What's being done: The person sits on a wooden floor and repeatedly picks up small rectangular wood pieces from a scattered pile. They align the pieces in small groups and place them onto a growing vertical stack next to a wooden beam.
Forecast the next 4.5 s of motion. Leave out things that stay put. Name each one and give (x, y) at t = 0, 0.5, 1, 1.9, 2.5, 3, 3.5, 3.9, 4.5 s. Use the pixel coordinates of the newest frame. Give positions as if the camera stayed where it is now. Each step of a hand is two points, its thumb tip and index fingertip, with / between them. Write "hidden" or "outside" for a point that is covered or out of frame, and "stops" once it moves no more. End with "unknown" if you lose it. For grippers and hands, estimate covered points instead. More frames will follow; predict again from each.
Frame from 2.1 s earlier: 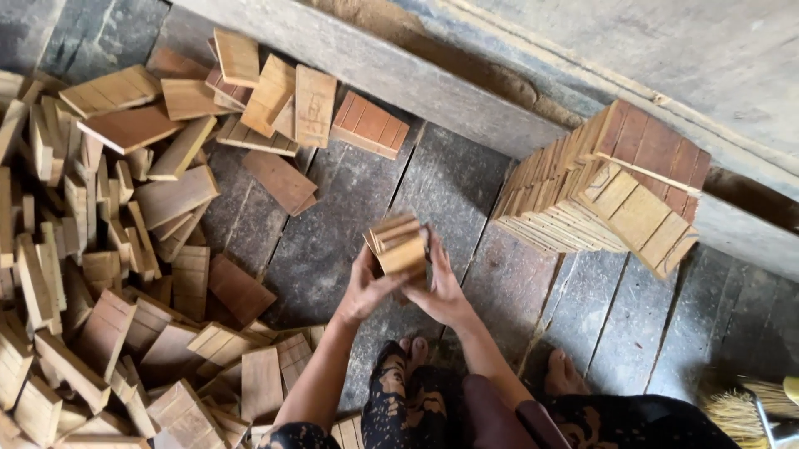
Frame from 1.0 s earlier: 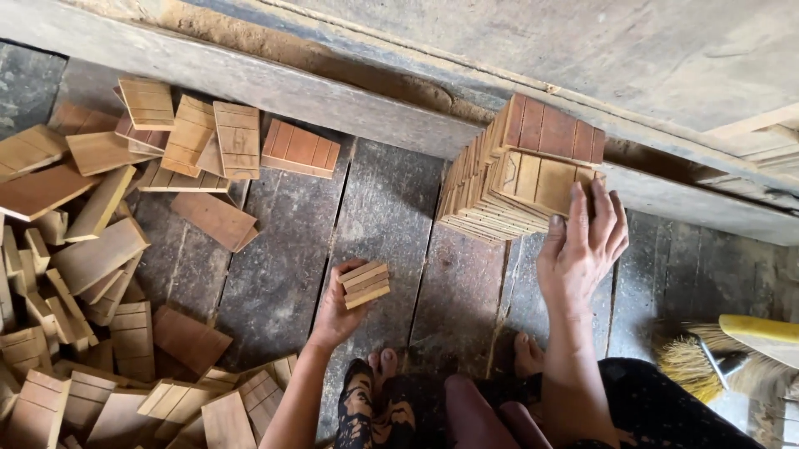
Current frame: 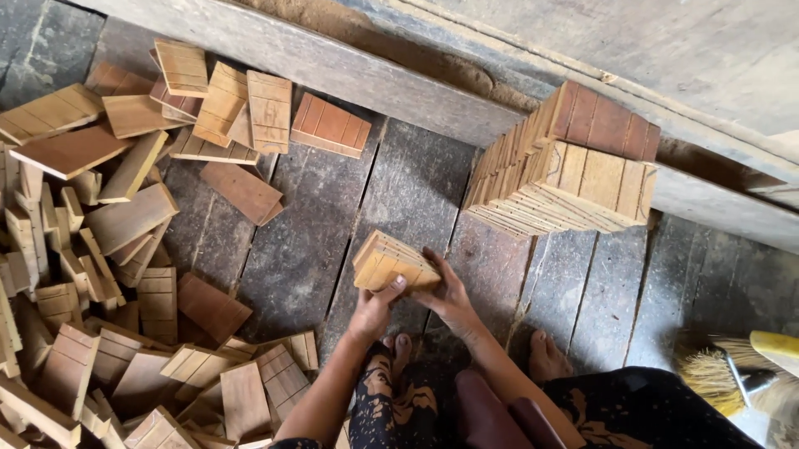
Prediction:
bundle of light grooved wood pieces: (393, 263) (478, 249) (487, 239) stops
bundle of tan and orange wood pieces: hidden hidden hidden hidden outside outside outside outside (241, 306)
left hand: (404, 281)/(387, 261) (464, 259)/(444, 243) (471, 254)/(453, 237) (399, 294)/(388, 270) (109, 389)/outside (81, 367)/(37, 343) (52, 381)/(34, 348) (8, 384)/outside (283, 325)/(268, 313)
right hand: (407, 299)/(423, 250) (490, 268)/(508, 253) (490, 250)/(508, 244) (495, 260)/(520, 253) (482, 282)/(519, 271) (477, 253)/(522, 245) (460, 272)/(494, 259) (431, 263)/(474, 242) (371, 278)/(377, 255)

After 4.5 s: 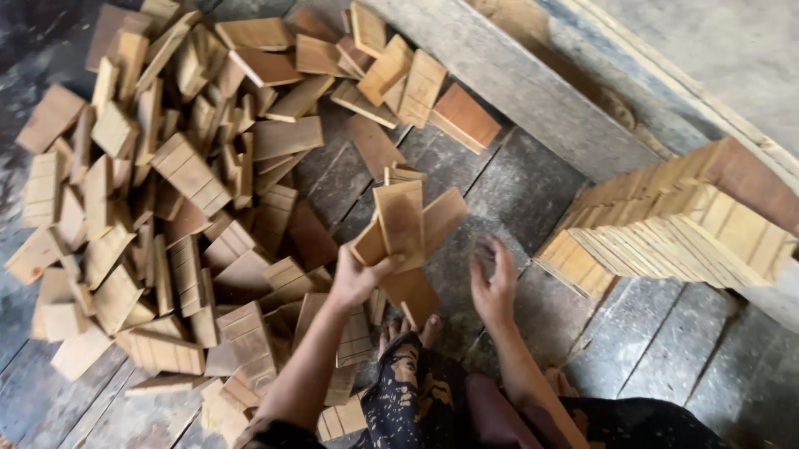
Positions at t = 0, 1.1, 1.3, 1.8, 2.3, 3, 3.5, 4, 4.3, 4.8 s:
bundle of tan and orange wood pieces: (392, 227) (398, 257) (414, 273) (427, 303) (481, 240) (462, 260) (491, 268) (461, 251) (469, 247) (454, 224)
brown wood piece: (412, 294) (470, 265) (470, 265) (470, 265) (470, 265) (470, 265) (455, 247) hidden hidden hidden
light grooved wood piece: (404, 178) (450, 203) (450, 203) (450, 203) (450, 203) (450, 203) (450, 203) (450, 203) (449, 207) (459, 212)
left hand: (402, 262)/(393, 247) (388, 225)/(414, 215) (413, 235)/(432, 252) (440, 292)/(447, 275) (424, 248)/(413, 233) (424, 251)/(430, 240) (436, 289)/(423, 250) (430, 244)/(441, 246) (429, 231)/(417, 196) (456, 239)/(434, 223)
right hand: (474, 254)/(490, 235) (464, 251)/(472, 250) (433, 281)/(448, 275) (426, 320)/(430, 275) (457, 258)/(495, 220) (453, 280)/(468, 235) (473, 270)/(502, 236) (430, 258)/(470, 233) (446, 247)/(487, 232) (444, 245)/(482, 214)

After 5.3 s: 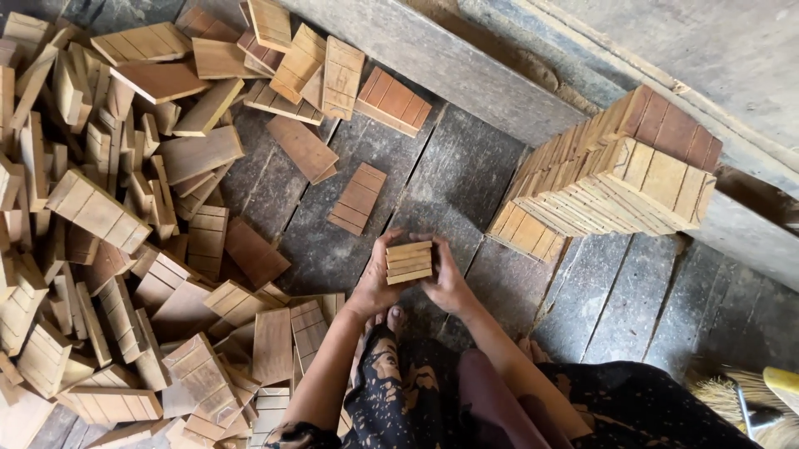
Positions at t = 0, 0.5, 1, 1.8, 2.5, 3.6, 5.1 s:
bundle of tan and orange wood pieces: (408, 262) (414, 248) (535, 240) (543, 232) stops
bundle of wood pieces with reddish top: (393, 101) (393, 101) (393, 101) (393, 101) (393, 101) (370, 125) (414, 241)
light wood piece with scribble marks: (342, 77) (342, 77) (342, 77) (342, 77) (342, 77) (344, 85) (377, 164)
long tan grooved wood piece: (283, 104) (283, 104) (283, 104) (283, 104) (283, 104) (290, 109) (365, 242)
left hand: (420, 280)/(405, 229) (425, 273)/(403, 226) (530, 242)/(490, 229) (511, 190)/(503, 208) (323, 188)/(311, 194) (317, 104)/(265, 101) (342, 241)/(350, 218)
right hand: (422, 277)/(424, 235) (425, 276)/(446, 221) (545, 250)/(549, 251) (589, 237)/(574, 246) (443, 251)/(462, 238) (373, 146)/(380, 103) (409, 269)/(427, 224)

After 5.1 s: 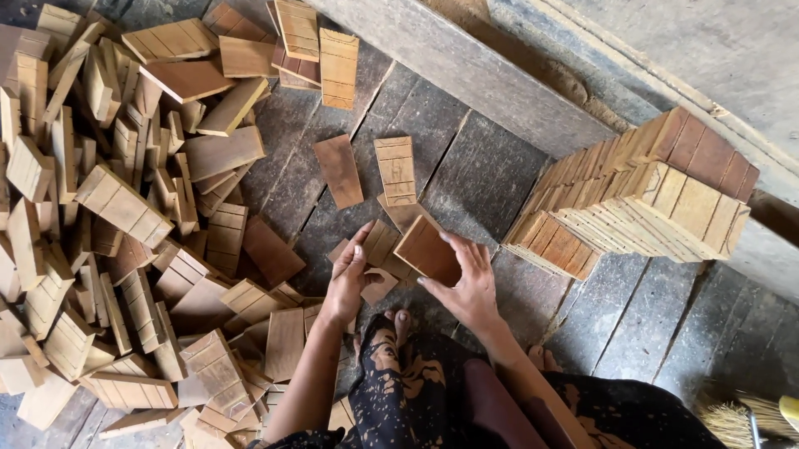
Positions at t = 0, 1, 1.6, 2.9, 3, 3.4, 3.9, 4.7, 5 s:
bundle of wood pieces with reddish top: (429, 251) (443, 203) (404, 165) (443, 221) (430, 220) (450, 252) (439, 252) (461, 253) (523, 267)
left hand: (358, 247)/(367, 224) (370, 191)/(358, 155) (356, 192)/(320, 151) (433, 233)/(431, 203) (455, 251)/(442, 203) (456, 286)/(452, 229) (448, 283)/(428, 215) (458, 281)/(447, 222) (454, 265)/(438, 225)
right hand: (423, 278)/(444, 234) (422, 224)/(459, 195) (390, 193)/(425, 157) (423, 255)/(475, 204) (418, 263)/(467, 205) (450, 268)/(459, 218) (434, 274)/(443, 227) (460, 274)/(475, 234) (509, 277)/(529, 236)

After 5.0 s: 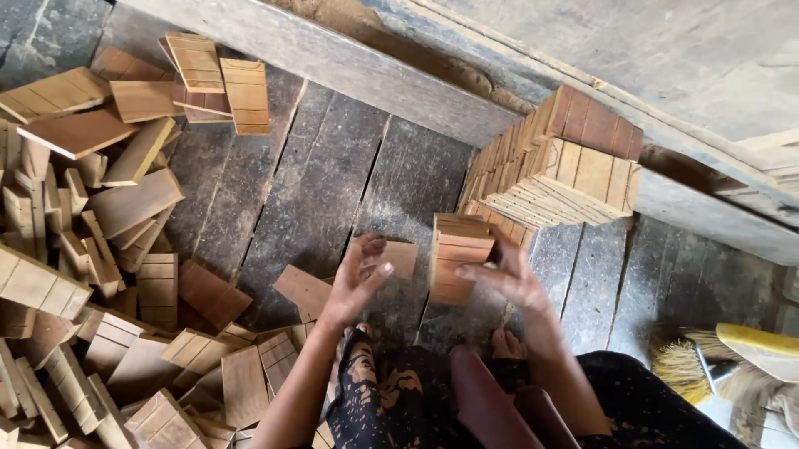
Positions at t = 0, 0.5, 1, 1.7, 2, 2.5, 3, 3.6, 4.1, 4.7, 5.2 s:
bundle of wood pieces with reddish top: (458, 257) (504, 241) (509, 235) (518, 223) stops
bundle of wood pieces with dark brown top: (395, 258) (395, 258) (395, 258) (395, 258) (395, 258) (395, 258) (376, 265) (294, 302) (364, 279) (339, 288) (325, 283)
left hand: (396, 268)/(376, 231) (495, 262)/(488, 201) (501, 248)/(475, 200) (481, 211)/(480, 194) (500, 223)/(483, 190) (455, 250)/(448, 204) (345, 329)/(296, 278) (299, 325)/(273, 294) (344, 301)/(319, 279) (331, 295)/(328, 290) (297, 366)/(233, 355)
right hand: (449, 269)/(462, 226) (505, 246)/(514, 221) (557, 253)/(549, 243) (572, 244)/(561, 232) (585, 247)/(566, 230) (484, 265)/(491, 258) (401, 285)/(403, 248) (324, 325)/(324, 276) (391, 285)/(382, 273) (372, 291)/(388, 265) (333, 310)/(365, 257)

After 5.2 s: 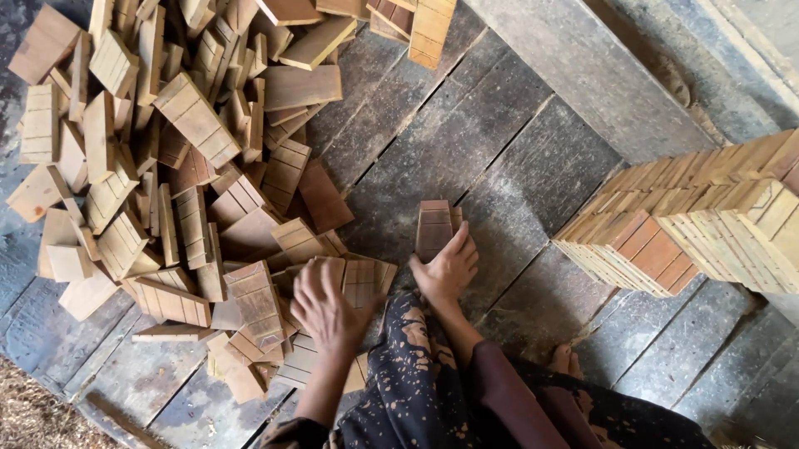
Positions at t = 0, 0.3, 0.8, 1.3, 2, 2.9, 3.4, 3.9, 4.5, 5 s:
bundle of wood pieces with dark brown top: (436, 229) (435, 232) (453, 233) (420, 255) (455, 242) (459, 248) (609, 260) (695, 274) (675, 265) (674, 262)
left hand: (372, 294)/(327, 259) (373, 306)/(346, 256) (369, 293)/(345, 258) (378, 290)/(356, 260) (467, 270)/(451, 219) (454, 276)/(458, 229) (556, 246)/(548, 195) (671, 266)/(656, 217) (637, 224)/(653, 197) (633, 217)/(657, 196)
right hand: (415, 259)/(468, 223) (432, 265)/(461, 224) (440, 260)/(477, 228) (398, 288)/(433, 248) (441, 264)/(474, 215) (450, 275)/(468, 220) (620, 278)/(647, 264) (694, 297)/(682, 306) (721, 324)/(693, 303) (709, 321)/(689, 297)

